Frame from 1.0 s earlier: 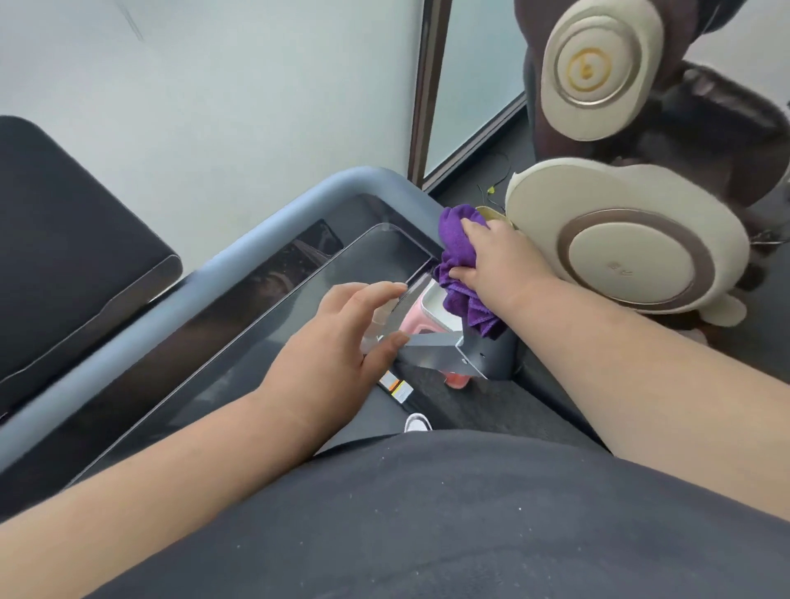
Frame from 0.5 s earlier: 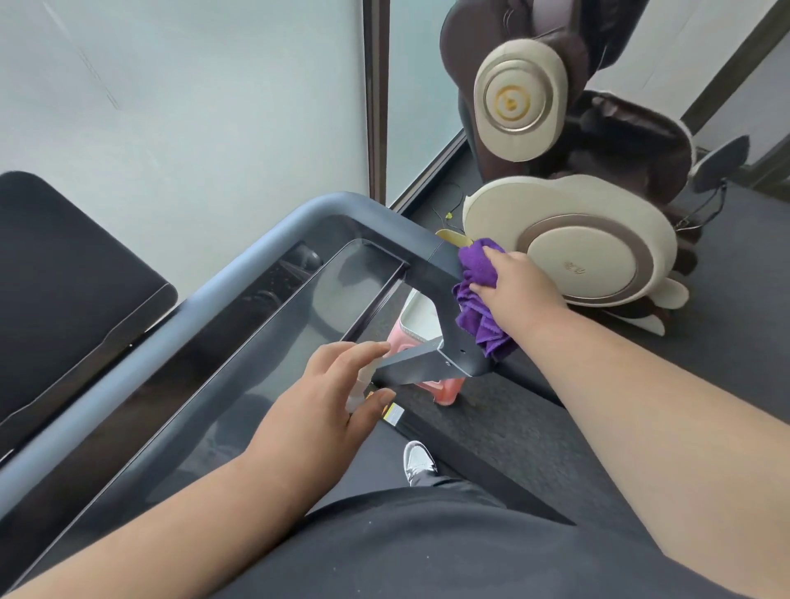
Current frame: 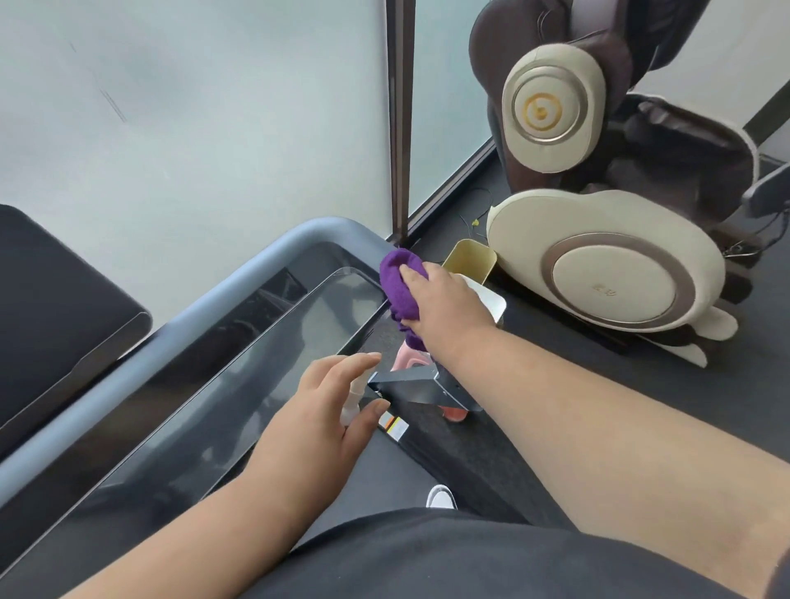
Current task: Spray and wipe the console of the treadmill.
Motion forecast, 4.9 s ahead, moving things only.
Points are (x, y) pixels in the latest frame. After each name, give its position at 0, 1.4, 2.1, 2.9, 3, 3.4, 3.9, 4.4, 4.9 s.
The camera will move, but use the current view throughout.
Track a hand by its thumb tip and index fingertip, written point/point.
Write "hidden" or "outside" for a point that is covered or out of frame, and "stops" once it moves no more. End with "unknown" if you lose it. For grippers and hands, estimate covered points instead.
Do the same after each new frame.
purple towel: (402, 287) outside outside outside outside outside outside outside (733, 252)
small white spray bottle: (353, 401) outside outside outside outside outside outside outside (668, 281)
left hand: (382, 409)/(379, 356) outside/(718, 571) outside outside outside outside outside outside (684, 274)/(665, 260)
right hand: (404, 317)/(407, 264) outside outside outside outside outside outside outside (726, 237)/(703, 222)

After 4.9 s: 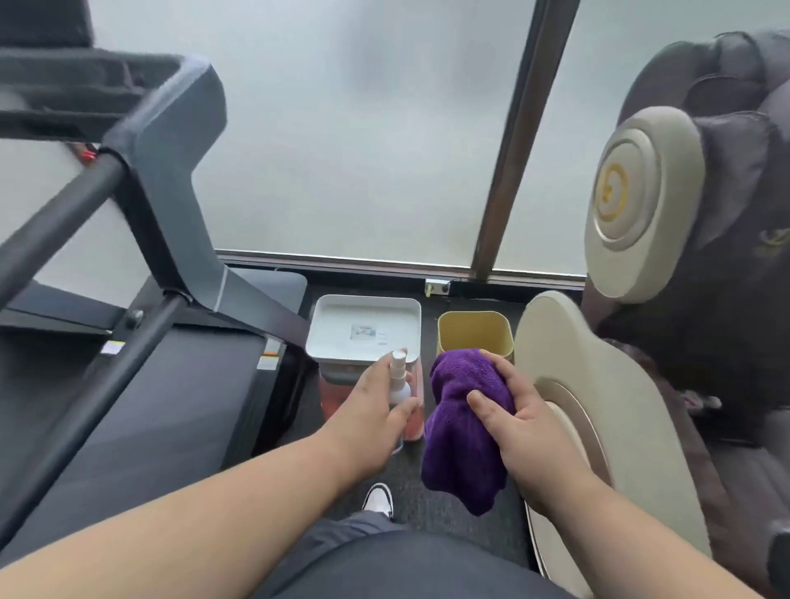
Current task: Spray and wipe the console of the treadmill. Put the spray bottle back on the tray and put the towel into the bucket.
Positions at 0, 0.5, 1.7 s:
purple towel: (465, 427) (391, 304) (398, 283)
small white spray bottle: (397, 393) (333, 297) (337, 262)
left hand: (410, 399)/(409, 357) (347, 302)/(341, 283) (382, 274)/(380, 279)
right hand: (472, 393)/(478, 351) (393, 287)/(398, 261) (402, 260)/(407, 256)

